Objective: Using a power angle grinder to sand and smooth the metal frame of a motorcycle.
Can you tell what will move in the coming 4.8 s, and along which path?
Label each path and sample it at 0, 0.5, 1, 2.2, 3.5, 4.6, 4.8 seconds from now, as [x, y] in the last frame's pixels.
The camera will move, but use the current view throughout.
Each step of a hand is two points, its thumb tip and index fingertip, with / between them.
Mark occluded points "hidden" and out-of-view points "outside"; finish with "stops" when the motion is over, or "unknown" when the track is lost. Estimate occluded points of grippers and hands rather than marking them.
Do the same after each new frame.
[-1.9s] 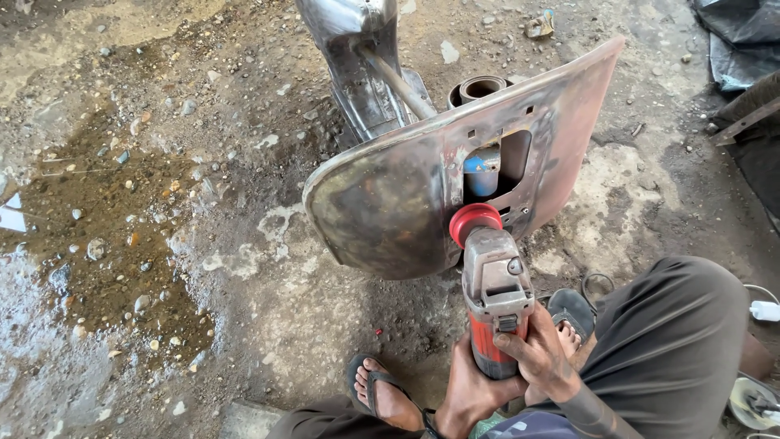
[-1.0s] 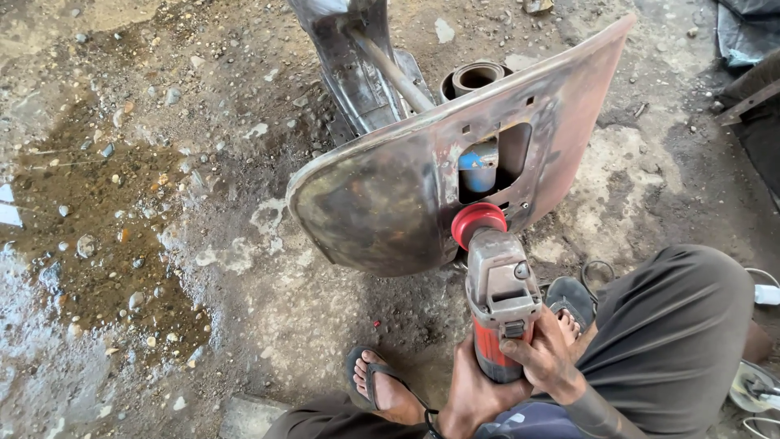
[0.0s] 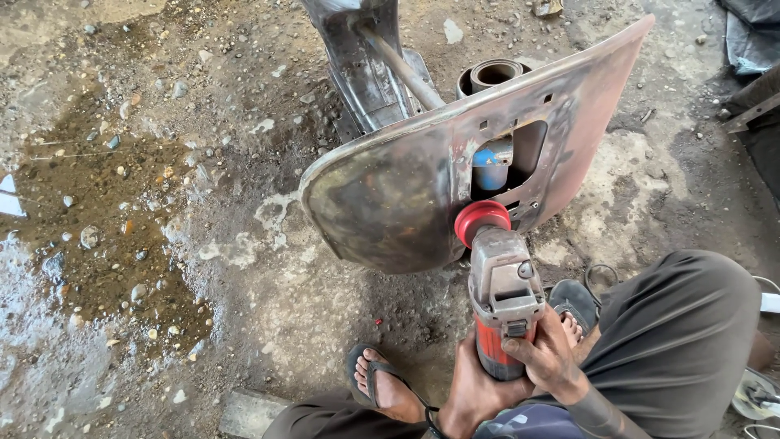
red and gray angle grinder: [503, 290] [505, 290] [506, 289] [508, 289] [499, 280] [506, 263] [505, 267]
right hand: [505, 342]/[493, 313] [506, 342]/[493, 314] [506, 340]/[495, 315] [510, 342]/[500, 310] [502, 334]/[494, 291] [506, 320]/[502, 295] [506, 324]/[491, 289]

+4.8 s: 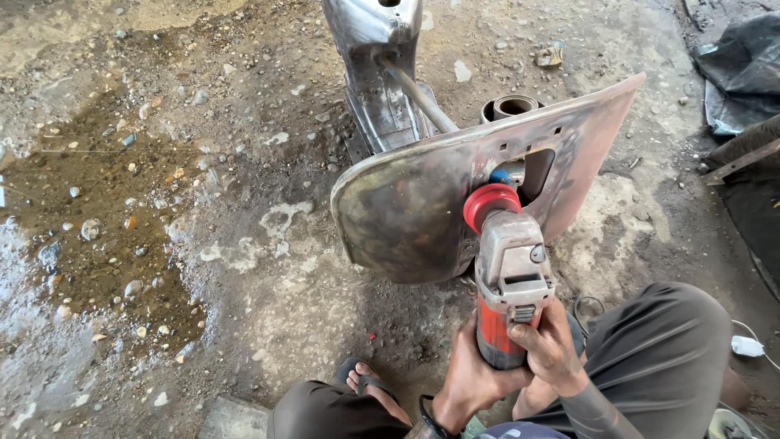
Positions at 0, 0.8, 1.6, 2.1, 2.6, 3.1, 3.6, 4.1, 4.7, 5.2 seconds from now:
left hand: [531, 364]/[516, 331] [531, 360]/[517, 324] [528, 366]/[515, 333] [531, 362]/[520, 326] [530, 362]/[518, 330] [530, 358]/[520, 320] [530, 357]/[519, 319] [531, 356]/[520, 315] stops
right hand: [511, 324]/[497, 294] [511, 329]/[499, 302] [508, 334]/[494, 312] [511, 325]/[501, 311] [514, 327]/[504, 306] [516, 327]/[514, 318] [515, 327]/[512, 318] [516, 326]/[521, 328] [517, 323]/[516, 314] [518, 320]/[518, 311]

